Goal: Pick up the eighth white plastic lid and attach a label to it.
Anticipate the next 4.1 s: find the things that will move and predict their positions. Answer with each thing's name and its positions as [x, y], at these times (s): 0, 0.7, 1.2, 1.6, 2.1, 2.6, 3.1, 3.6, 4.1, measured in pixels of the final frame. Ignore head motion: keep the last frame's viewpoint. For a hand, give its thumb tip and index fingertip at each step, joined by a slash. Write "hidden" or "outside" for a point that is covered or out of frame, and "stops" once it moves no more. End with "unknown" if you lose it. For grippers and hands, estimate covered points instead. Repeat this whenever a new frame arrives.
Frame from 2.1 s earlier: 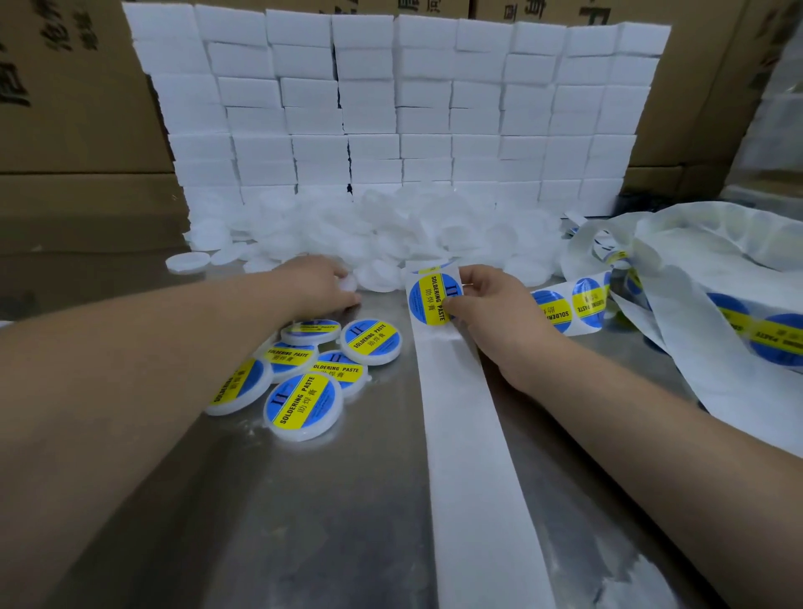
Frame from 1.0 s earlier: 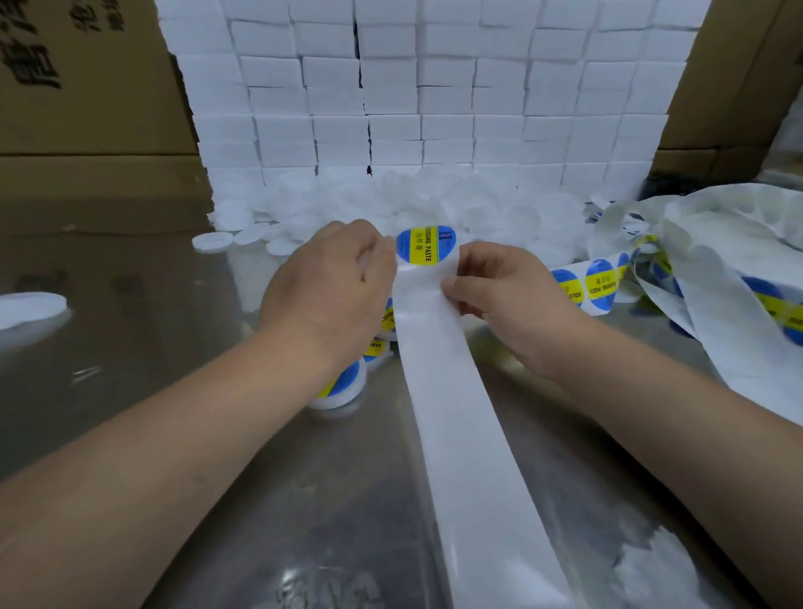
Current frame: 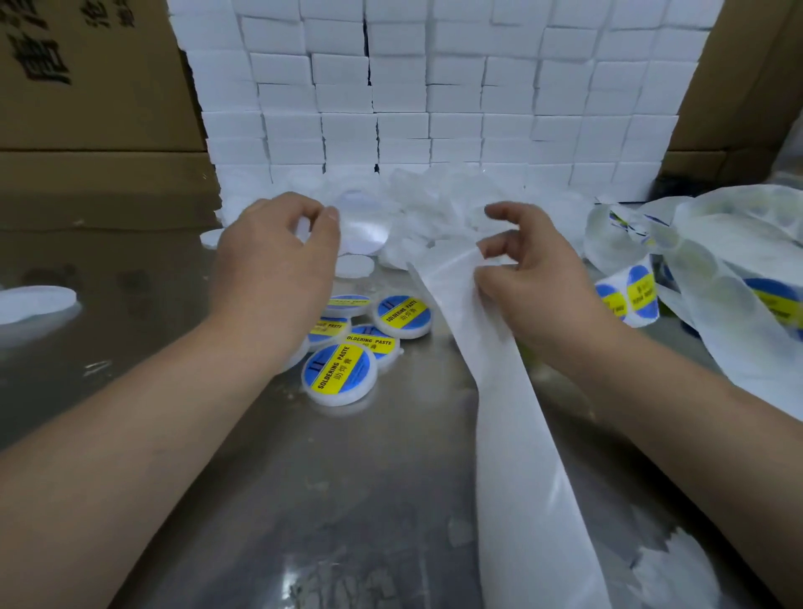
white plastic lid: [304, 230] [357, 251] [368, 257] [338, 256] [372, 249] [394, 261] [395, 264] [396, 266] [406, 265]
long label backing strip: [478, 320] [484, 332] [490, 333] [502, 333] [484, 349] [486, 352] stops
round blue and yellow label: [359, 224] [425, 255] [429, 253] [442, 246] [402, 269] [396, 268] [401, 269] [402, 270] [410, 267]
left hand: [329, 204]/[336, 220] [407, 227]/[372, 221] [428, 271]/[381, 239] [327, 220]/[356, 213] [368, 237]/[386, 197] [398, 235]/[412, 201] [407, 250]/[412, 206] [405, 253]/[414, 210] [410, 232]/[405, 191]
right hand: [482, 269]/[474, 208] [461, 215]/[440, 284] [448, 258]/[460, 282] [459, 242]/[459, 256] [427, 286]/[413, 282] [434, 291]/[408, 284] [428, 282]/[412, 274] [428, 283]/[410, 275] [428, 249]/[431, 280]

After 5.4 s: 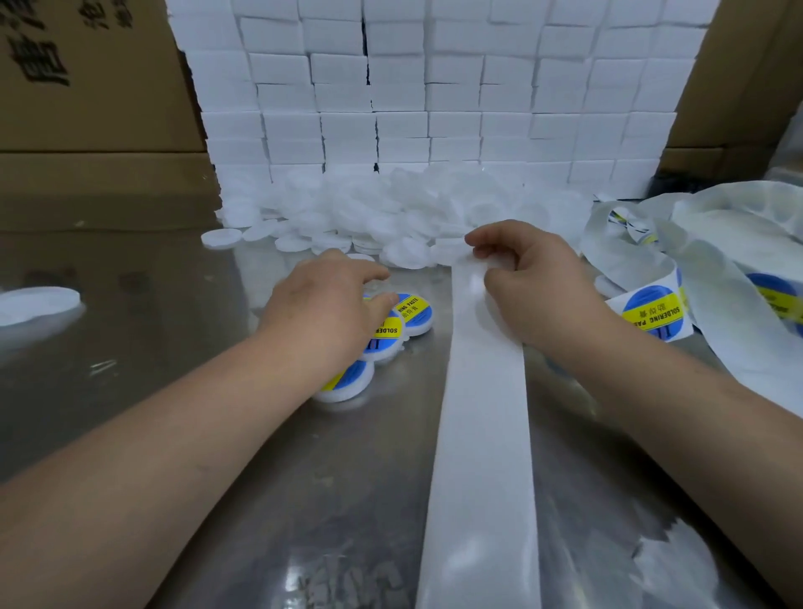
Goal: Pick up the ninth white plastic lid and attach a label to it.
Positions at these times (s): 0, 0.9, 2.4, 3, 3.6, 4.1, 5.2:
white plastic lid: hidden [413, 256] [398, 334] [389, 345] [388, 335] hidden [359, 324]
long label backing strip: [484, 342] [495, 333] [460, 335] [482, 339] [450, 356] [444, 351] [473, 333]
round blue and yellow label: [652, 311] [652, 311] [597, 294] [438, 248] [434, 281] [442, 262] [400, 259]
left hand: [390, 280]/[389, 263] [410, 237]/[401, 233] [423, 255]/[417, 188] [423, 270]/[433, 287] [420, 276]/[421, 225] [421, 271]/[420, 262] [387, 238]/[381, 279]
right hand: [502, 269]/[462, 234] [488, 273]/[490, 216] [455, 327]/[410, 214] [456, 280]/[431, 239] [438, 310]/[412, 293] [435, 300]/[423, 268] [462, 283]/[433, 221]

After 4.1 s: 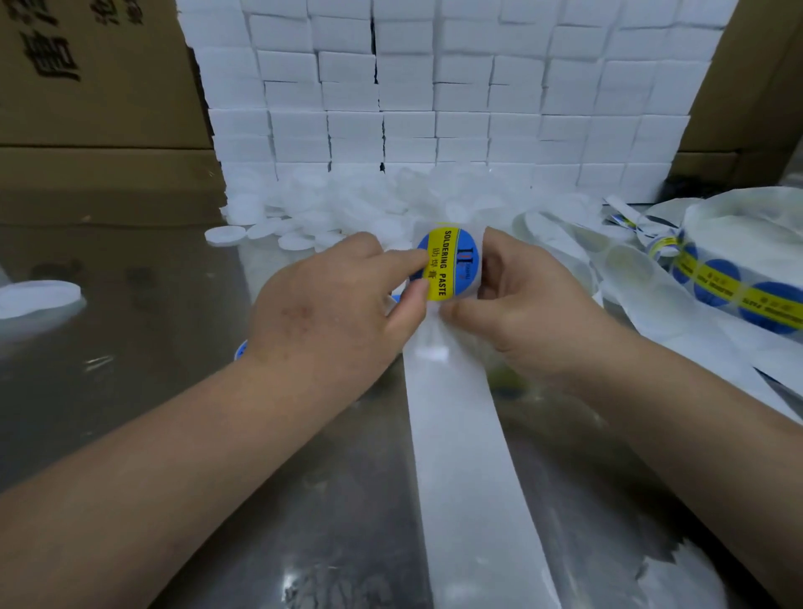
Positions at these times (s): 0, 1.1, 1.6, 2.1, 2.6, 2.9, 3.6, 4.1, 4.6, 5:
white plastic lid: hidden [357, 326] [334, 314] [356, 330] [328, 299] [351, 264] [364, 273] [372, 278] [376, 285] [376, 284]
long label backing strip: [444, 355] [474, 338] [487, 351] [492, 349] [515, 350] [492, 359] [488, 369] [487, 378] stops
round blue and yellow label: [445, 264] [402, 260] [383, 230] [429, 258] [463, 219] [413, 255] [397, 273] [383, 276] stops
left hand: [422, 273]/[421, 263] [388, 238]/[380, 280] [356, 204]/[336, 273] [419, 252]/[373, 294] [332, 189]/[318, 272] [348, 213]/[348, 232] [349, 220]/[391, 222] [361, 201]/[401, 224] [406, 260]/[408, 226] [404, 251]/[409, 226]
right hand: [435, 303]/[425, 269] [464, 286]/[435, 221] [484, 275]/[428, 259] [456, 223]/[448, 292] [489, 216]/[491, 254] [439, 252]/[440, 281] [424, 271]/[430, 304] [411, 289]/[396, 298] [406, 295]/[393, 302] [405, 299]/[391, 308]

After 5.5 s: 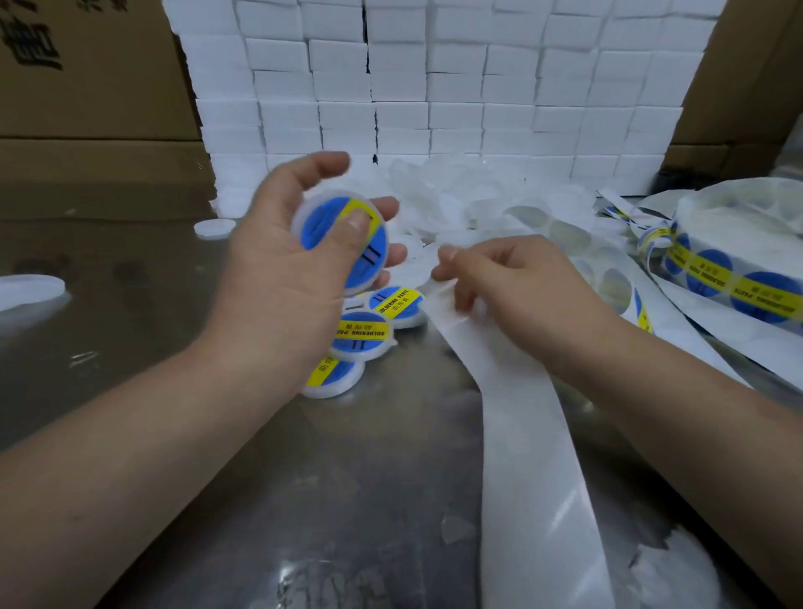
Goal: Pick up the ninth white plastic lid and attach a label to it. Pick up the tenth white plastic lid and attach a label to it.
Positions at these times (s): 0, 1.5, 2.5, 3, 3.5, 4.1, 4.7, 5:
white plastic lid: [340, 241] [390, 354] stops
white plastic lid: hidden hidden [356, 228] [369, 296] [360, 266] [373, 271] [386, 276] [339, 236]
long label backing strip: [497, 358] [494, 353] [478, 342] [467, 347] [471, 317] [487, 327] [487, 349] [500, 351]
round blue and yellow label: [344, 242] [392, 350] stops
round blue and yellow label: hidden hidden hidden hidden hidden [435, 219] [426, 262] [397, 230]
left hand: [368, 202]/[366, 163] [363, 249]/[381, 240] [352, 179]/[372, 185] [425, 240]/[436, 247] [379, 200]/[432, 227] [414, 258]/[406, 281] [445, 286]/[426, 255] [394, 210]/[376, 224]
right hand: [428, 244]/[441, 308] [482, 263]/[451, 259] [472, 273]/[454, 209] [464, 270]/[458, 174] [505, 187]/[506, 217] [465, 263]/[437, 213] [447, 267]/[414, 270] [467, 267]/[434, 274]

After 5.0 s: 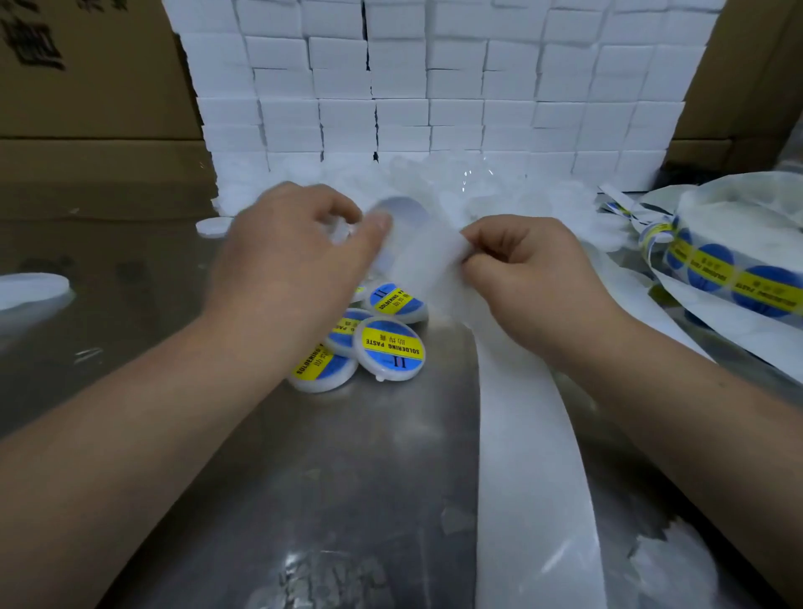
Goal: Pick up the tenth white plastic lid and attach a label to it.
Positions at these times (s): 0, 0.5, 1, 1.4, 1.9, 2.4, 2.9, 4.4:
white plastic lid: [339, 232] [319, 225] [336, 228] [343, 242] [369, 246] [384, 261] [394, 261] [396, 263]
long label backing strip: [499, 345] [504, 350] [495, 340] [501, 340] [491, 358] stops
round blue and yellow label: [397, 226] [384, 211] [424, 246] [431, 216] [391, 263] [395, 263] stops
left hand: [393, 206]/[376, 220] [364, 185]/[342, 215] [425, 238]/[361, 209] [335, 177]/[359, 190] [336, 168]/[400, 201] [398, 213]/[426, 208] [421, 242]/[431, 208] [415, 251]/[438, 217]
right hand: [467, 262]/[433, 269] [477, 265]/[432, 264] [443, 213]/[437, 273] [443, 224]/[444, 245] [408, 269]/[410, 278] [416, 257]/[416, 283] [419, 255]/[424, 287] [416, 255]/[430, 287]

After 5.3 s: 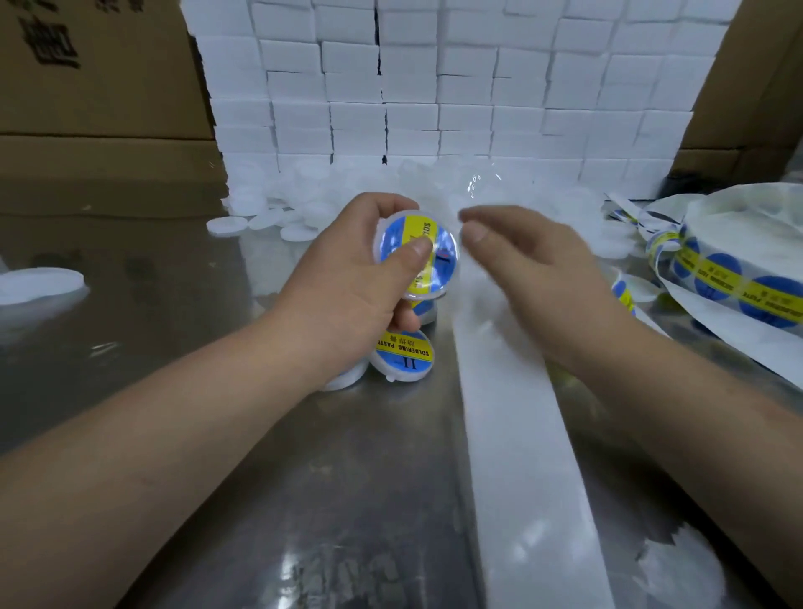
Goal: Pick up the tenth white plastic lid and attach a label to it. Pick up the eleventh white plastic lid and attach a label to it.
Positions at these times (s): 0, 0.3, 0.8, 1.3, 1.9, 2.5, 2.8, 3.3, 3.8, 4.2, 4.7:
white plastic lid: [417, 255] [430, 266] [428, 291] [452, 345] stops
long label backing strip: [497, 352] [497, 352] [493, 350] [492, 335] [481, 329] [413, 311] [447, 310] [491, 317] [516, 327] [521, 321] [517, 329]
round blue and yellow label: [418, 255] [430, 267] [429, 288] [453, 342] stops
left hand: [427, 229]/[431, 209] [435, 236]/[457, 228] [424, 231]/[436, 262] [417, 238]/[421, 199] [416, 214]/[444, 205] [353, 174]/[443, 205] [385, 187]/[472, 240] [434, 230]/[476, 270] [389, 210]/[405, 223] [413, 238]/[432, 227] [424, 212]/[422, 218]
right hand: [463, 220]/[443, 234] [434, 258]/[439, 270] [467, 218]/[460, 282] [476, 260]/[463, 201] [471, 264]/[477, 183] [513, 180]/[491, 278] [505, 170]/[447, 233] [474, 227]/[463, 234] [549, 246]/[524, 232] [547, 234]/[528, 235] [540, 256]/[512, 219]

